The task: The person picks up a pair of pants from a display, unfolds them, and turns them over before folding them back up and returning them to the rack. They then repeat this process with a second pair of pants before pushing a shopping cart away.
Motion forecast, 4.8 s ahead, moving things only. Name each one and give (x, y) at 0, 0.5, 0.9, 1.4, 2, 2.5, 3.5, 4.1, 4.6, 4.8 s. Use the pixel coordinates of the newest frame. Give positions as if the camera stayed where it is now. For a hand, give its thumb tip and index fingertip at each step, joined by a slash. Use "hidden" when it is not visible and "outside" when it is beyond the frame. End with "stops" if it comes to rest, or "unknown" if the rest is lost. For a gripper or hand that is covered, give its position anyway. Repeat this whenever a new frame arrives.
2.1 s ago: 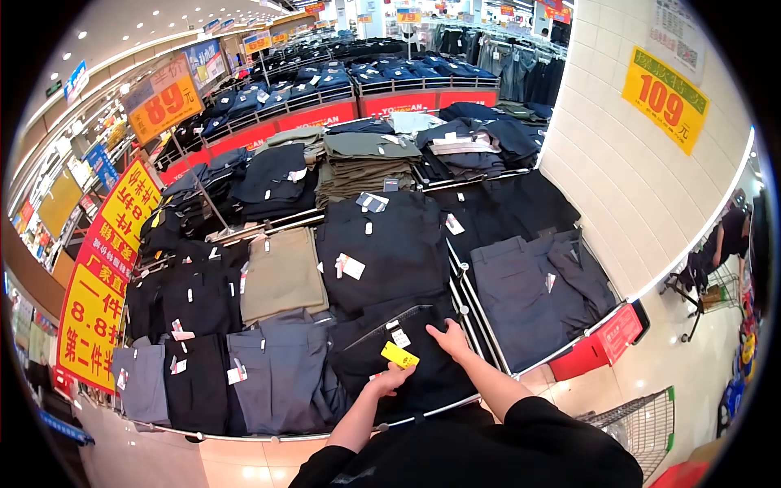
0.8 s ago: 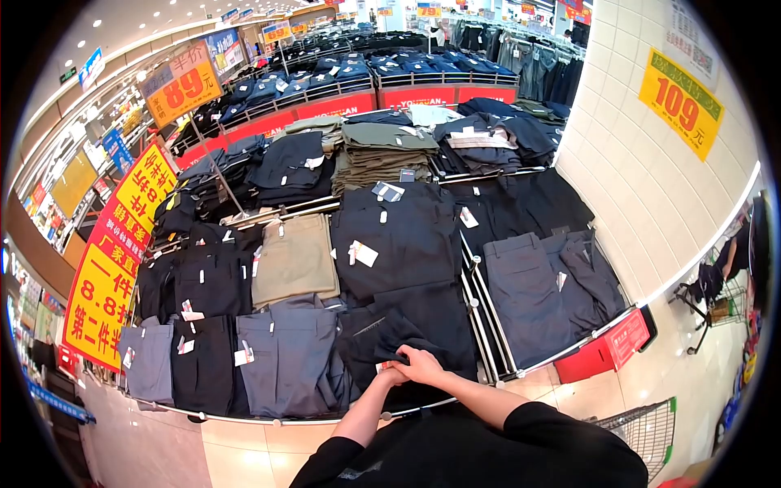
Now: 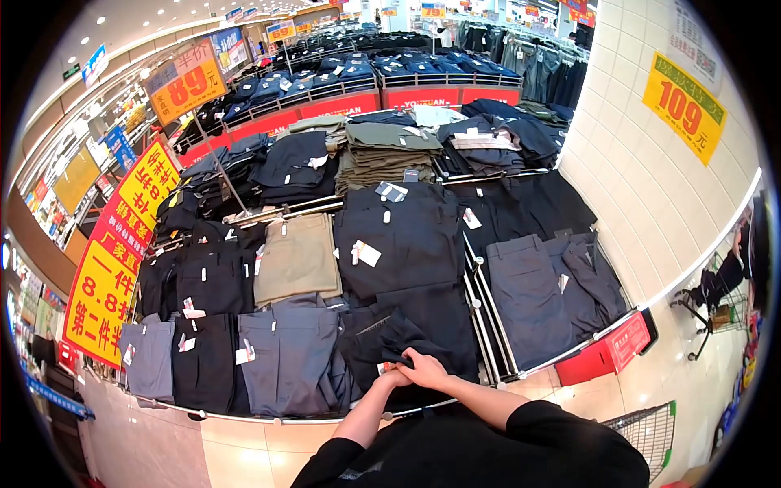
left hand: (418, 380)/(415, 369) (418, 380)/(416, 370) (418, 380)/(416, 370) (419, 380)/(416, 368) (417, 379)/(415, 368) (417, 379)/(415, 370) (368, 340)/(347, 330) (365, 329)/(364, 326) (374, 352)/(353, 341) (375, 350)/(351, 341)
right hand: (397, 366)/(404, 356) (397, 367)/(405, 358) (399, 366)/(407, 358) (400, 366)/(408, 358) (400, 366)/(408, 358) (401, 368)/(408, 359) (427, 363)/(420, 339) (433, 354)/(431, 350) (430, 354)/(430, 348) (432, 359)/(429, 342)

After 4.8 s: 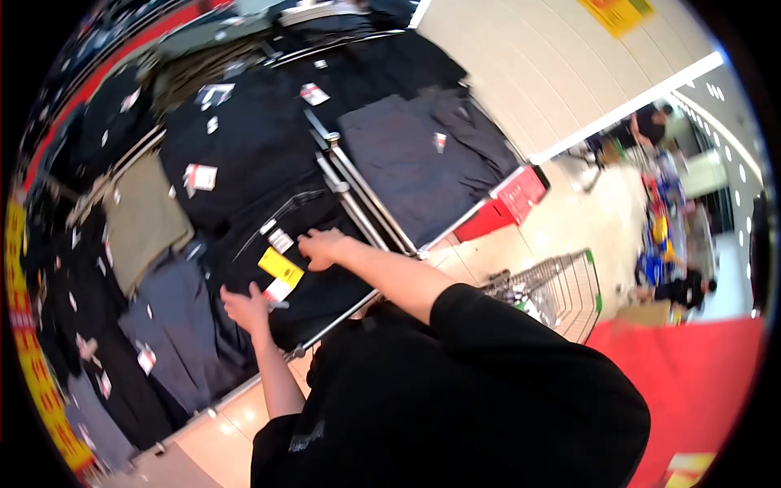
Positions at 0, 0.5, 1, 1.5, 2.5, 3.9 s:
black pants with yellow tag: (293, 271) (322, 244) stops
shopping cart with green trim: (549, 295) (549, 295) (577, 332) (578, 326) (588, 270) (599, 191)
left hand: (253, 283)/(224, 285) (349, 229)/(332, 213) (530, 339)/(525, 331) (532, 325)/(516, 318) (470, 237)/(471, 225) (409, 196)/(402, 185)
right hand: (316, 268)/(306, 249) (420, 309)/(414, 294) (542, 389)/(540, 393) (541, 388)/(534, 395) (570, 270)/(578, 270) (408, 134)/(412, 118)

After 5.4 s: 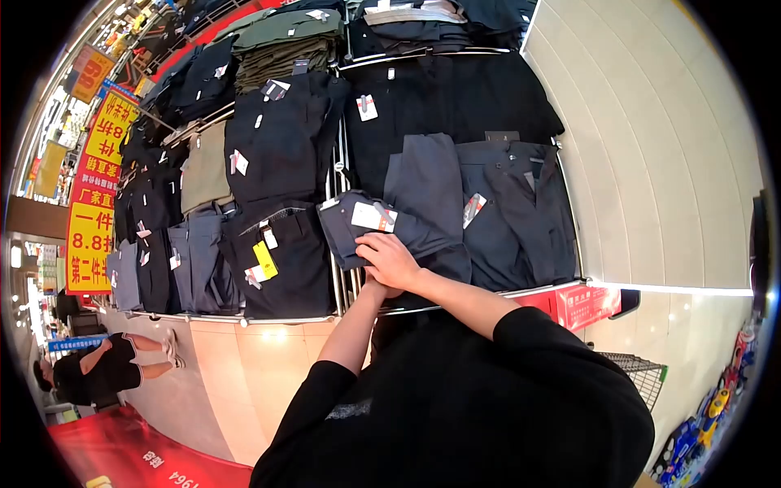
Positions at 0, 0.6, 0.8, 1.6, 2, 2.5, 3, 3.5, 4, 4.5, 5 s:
dark gray pants: (409, 226) (411, 217) (411, 221) (415, 210) (426, 217) (412, 223) (413, 221) (416, 242) (416, 240) (405, 216) (412, 187)
left hand: (430, 333)/(417, 298) (405, 240)/(386, 216) (393, 204)/(365, 185) (454, 227)/(454, 221) (416, 188)/(411, 181) (383, 185)/(352, 181) (383, 192)/(368, 180) (387, 273)/(377, 235) (375, 254)/(373, 232) (392, 270)/(362, 256) (371, 202)/(381, 204)
right hand: (369, 265)/(362, 251) (413, 232)/(420, 199) (407, 274)/(409, 241) (410, 272)/(414, 243) (412, 272)/(413, 242) (430, 213)/(447, 183) (419, 172)/(429, 167) (456, 265)/(447, 267) (455, 242)/(440, 243) (454, 263)/(462, 255) (457, 202)/(444, 213)

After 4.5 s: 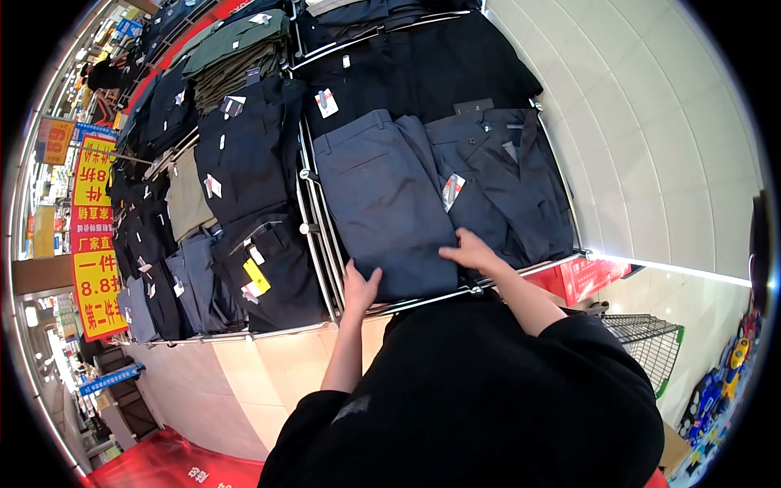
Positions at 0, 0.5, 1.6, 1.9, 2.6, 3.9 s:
dark gray pants: (384, 207) (378, 185) (391, 209) (387, 242) (287, 170) (404, 313)
left hand: (378, 267)/(348, 257) (334, 211)/(346, 209) (339, 266)/(347, 252) (343, 331)/(354, 311) (225, 202)/(266, 167) unknown
right hand: (440, 252)/(449, 240) (424, 195)/(414, 207) (381, 204)/(368, 196) (358, 217)/(347, 210) (251, 225)/(259, 193) (386, 225)/(357, 217)

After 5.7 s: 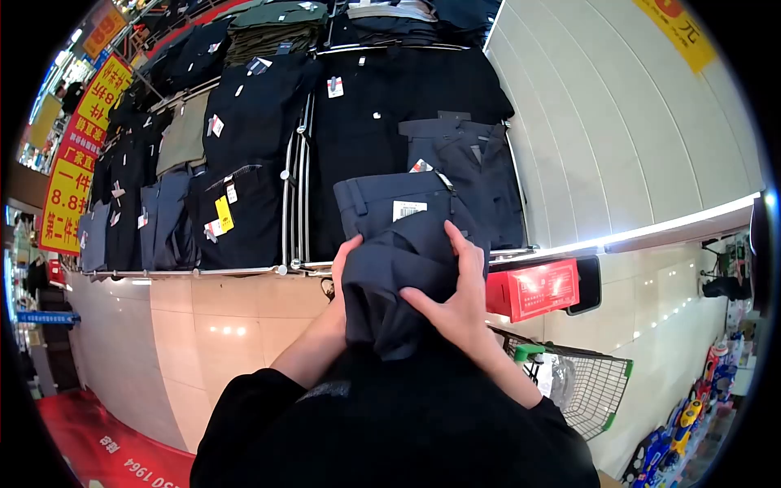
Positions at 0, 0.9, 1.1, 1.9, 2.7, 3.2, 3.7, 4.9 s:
dark gray pants: (403, 259) (366, 108) (389, 112) (462, 366) (331, 427) (280, 407) (343, 395) (348, 384)
right hand: (408, 291)/(449, 227) (411, 244)/(410, 210) (423, 251)/(448, 207) (477, 434)/(515, 377) (381, 380)/(360, 371) (324, 415)/(320, 401) (383, 417)/(379, 406) (401, 415)/(393, 398)

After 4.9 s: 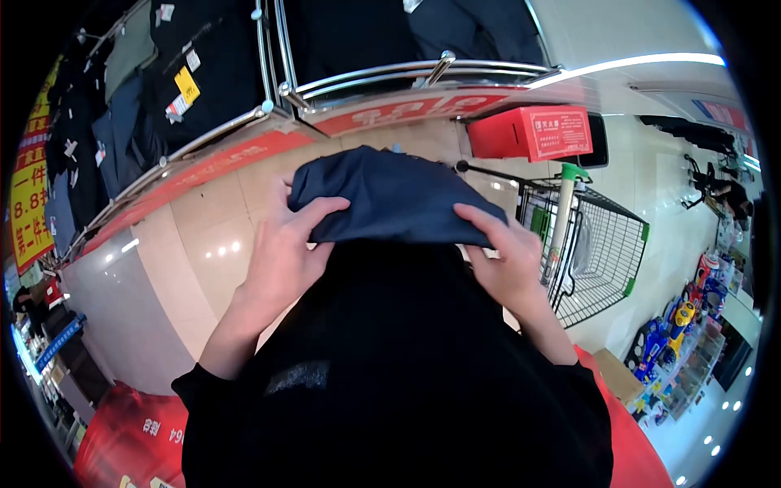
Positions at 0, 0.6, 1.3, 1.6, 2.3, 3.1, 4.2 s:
dark gray pants: (390, 199) hidden hidden hidden hidden outside outside

